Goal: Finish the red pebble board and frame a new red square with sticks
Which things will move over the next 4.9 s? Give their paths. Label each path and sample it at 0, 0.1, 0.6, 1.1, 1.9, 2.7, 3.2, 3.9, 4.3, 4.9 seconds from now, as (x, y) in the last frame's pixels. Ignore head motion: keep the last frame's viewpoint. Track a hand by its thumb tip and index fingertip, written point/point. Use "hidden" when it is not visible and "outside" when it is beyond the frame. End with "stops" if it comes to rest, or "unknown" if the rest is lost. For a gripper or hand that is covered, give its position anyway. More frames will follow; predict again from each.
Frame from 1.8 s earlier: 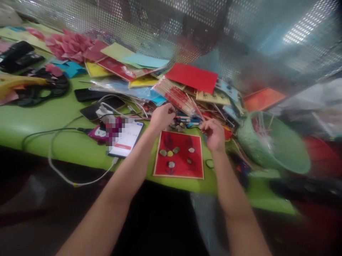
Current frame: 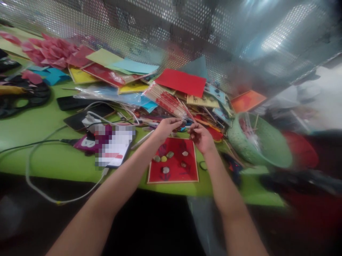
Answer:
left hand: (185, 122)/(184, 122) (186, 123)/(186, 122) (187, 127)/(187, 121) (186, 130)/(187, 123) (186, 129)/(185, 123) (189, 127)/(184, 125) (189, 128)/(184, 126) (189, 128)/(185, 128) (190, 130)/(185, 130) (189, 128)/(185, 125)
right hand: (194, 132)/(192, 128) (194, 132)/(192, 129) (190, 128)/(189, 127) (186, 129)/(187, 130) (188, 129)/(188, 132) (187, 130)/(187, 130) (189, 130)/(187, 132) (186, 131)/(185, 134) (187, 132)/(187, 137) (189, 127)/(190, 134)

